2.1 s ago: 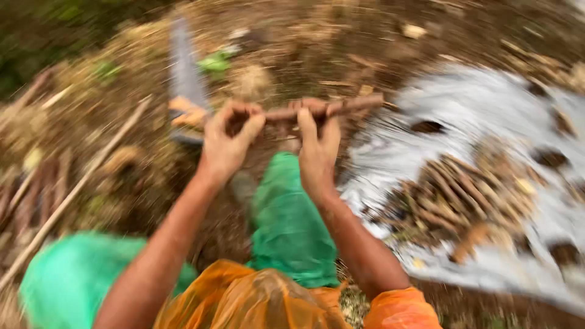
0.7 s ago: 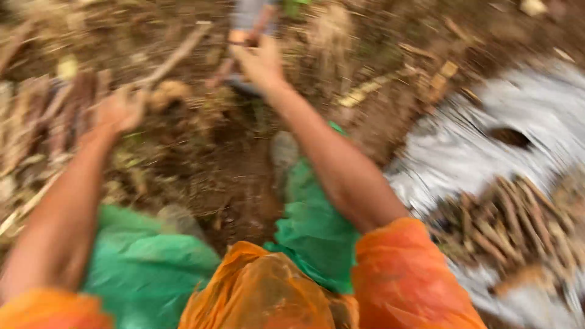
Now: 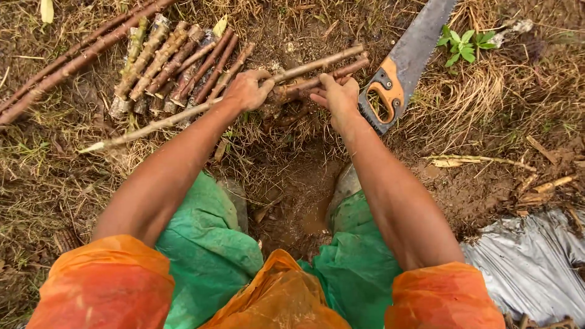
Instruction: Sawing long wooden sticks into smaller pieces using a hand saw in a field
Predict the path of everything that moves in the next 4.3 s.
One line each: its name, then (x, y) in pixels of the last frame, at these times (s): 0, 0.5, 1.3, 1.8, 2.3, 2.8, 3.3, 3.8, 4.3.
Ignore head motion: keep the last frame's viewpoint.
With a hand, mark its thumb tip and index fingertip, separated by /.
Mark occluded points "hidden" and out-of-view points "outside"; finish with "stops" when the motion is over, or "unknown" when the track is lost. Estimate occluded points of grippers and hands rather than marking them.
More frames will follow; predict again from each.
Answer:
left hand: (273, 82)/(271, 82) (282, 76)/(282, 73) (277, 86)/(282, 71) (275, 82)/(285, 68) stops
right hand: (323, 72)/(330, 79) (329, 69)/(336, 76) (325, 69)/(331, 76) (326, 67)/(337, 74) (331, 64)/(336, 70) (330, 65)/(335, 71) (331, 66)/(336, 69) stops

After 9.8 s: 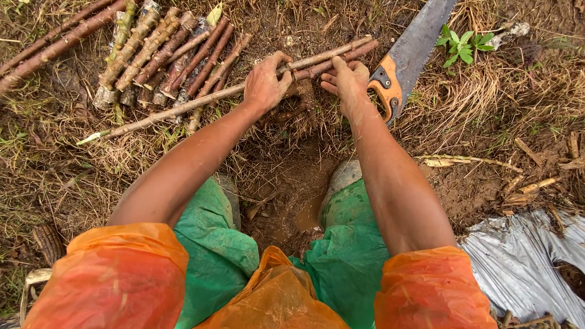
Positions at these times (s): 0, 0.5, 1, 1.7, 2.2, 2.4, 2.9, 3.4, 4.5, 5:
hand saw with orange handle: (408, 55) (409, 52) (447, 19) (338, 72) (314, 92) (313, 99) (313, 104) (312, 105) (309, 117) (313, 110)
long pale wooden stick: (226, 92) (222, 92) (224, 85) (227, 86) (225, 84) (227, 84) (227, 84) (225, 85) (217, 86) (215, 84)
short reddish-brown stick: (336, 62) (445, 28) outside stops
left hand: (285, 70)/(288, 63) (285, 69)/(288, 62) (302, 63)/(299, 64) (296, 69)/(292, 72) (295, 64)/(290, 66) (290, 62)/(288, 62) (292, 61)/(285, 72) (290, 61)/(285, 79) (287, 61)/(282, 80) (291, 66)/(286, 80)
right hand: (337, 57)/(341, 65) (355, 100)/(362, 101) (406, 67)/(412, 70) (360, 159)/(364, 161) (328, 172)/(335, 179) (313, 179)/(320, 182) (317, 180)/(325, 187) (311, 182)/(326, 178) (311, 190)/(315, 206) (318, 185)/(320, 202)

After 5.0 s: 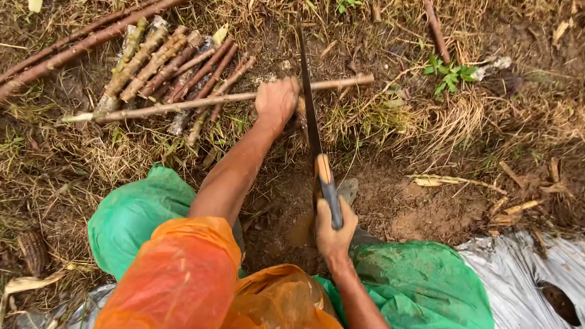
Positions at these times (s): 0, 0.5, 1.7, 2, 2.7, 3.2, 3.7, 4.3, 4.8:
hand saw with orange handle: (314, 130) (313, 120) (312, 136) (311, 138) (315, 139) (314, 137) (316, 137) (315, 141) (316, 146)
left hand: (293, 86)/(287, 98) (295, 87)/(284, 100) (293, 82)/(283, 88) (285, 83)/(283, 91) (282, 82)/(280, 90) (289, 83)/(283, 90) stops
right hand: (316, 201)/(317, 218) (321, 189)/(316, 196) (312, 212)/(328, 206) (314, 214)/(322, 209) (319, 212)/(321, 216) (322, 209)/(321, 216) (323, 209)/(326, 220) (319, 214)/(322, 221) (324, 221)/(330, 237)

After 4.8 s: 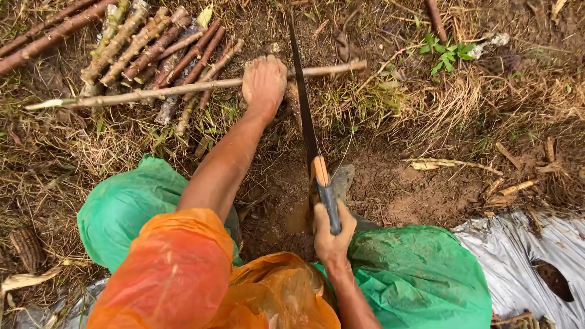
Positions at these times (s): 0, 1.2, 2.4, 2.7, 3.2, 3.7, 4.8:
hand saw with orange handle: (309, 130) (308, 121) (309, 123) (306, 125) (314, 124) (340, 140) (393, 6)
long pale wooden stick: (197, 87) (197, 80) (191, 85) (190, 82) (197, 83) (197, 78) (169, 78)
right hand: (319, 207)/(325, 223) (318, 193)/(316, 207) (321, 175)/(326, 179) (319, 198)/(319, 216) (333, 189)/(330, 210) (349, 218)/(352, 230) (341, 79)/(339, 65)

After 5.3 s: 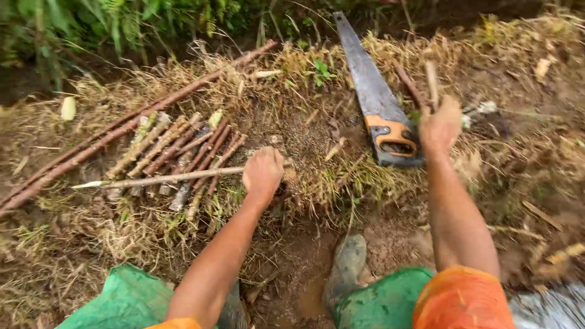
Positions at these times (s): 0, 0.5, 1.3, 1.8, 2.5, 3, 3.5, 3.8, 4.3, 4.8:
long pale wooden stick: (183, 176) (184, 178) (200, 173) (199, 173) (25, 199) (14, 210) (24, 242) (37, 246) (77, 258) (171, 193)
short reddish-brown stick: (410, 88) (448, 70) (316, 146) (312, 144) (235, 201) (195, 151) (200, 141) (209, 139) stops
short pale stick piece: (432, 91) (459, 87) (323, 136) (321, 142) (245, 203) (200, 169) (189, 138) (196, 138) (188, 144) (188, 144)
left hand: (277, 153)/(274, 163) (282, 151)/(278, 168) (281, 177)/(277, 154) (279, 169)/(262, 143) (24, 185)/(40, 166) (15, 205)/(26, 192) (52, 216)/(53, 215) (73, 214)/(76, 209) (190, 221)/(198, 197) (198, 195)/(199, 187)
right hand: (424, 110)/(436, 107) (442, 95)/(449, 96) (317, 160)/(320, 165) (316, 166)/(316, 165) (227, 230)/(234, 210) (189, 182)/(194, 174) (183, 159)/(194, 135) (190, 162)/(195, 152) (190, 218)/(198, 197) (285, 134)/(273, 143)

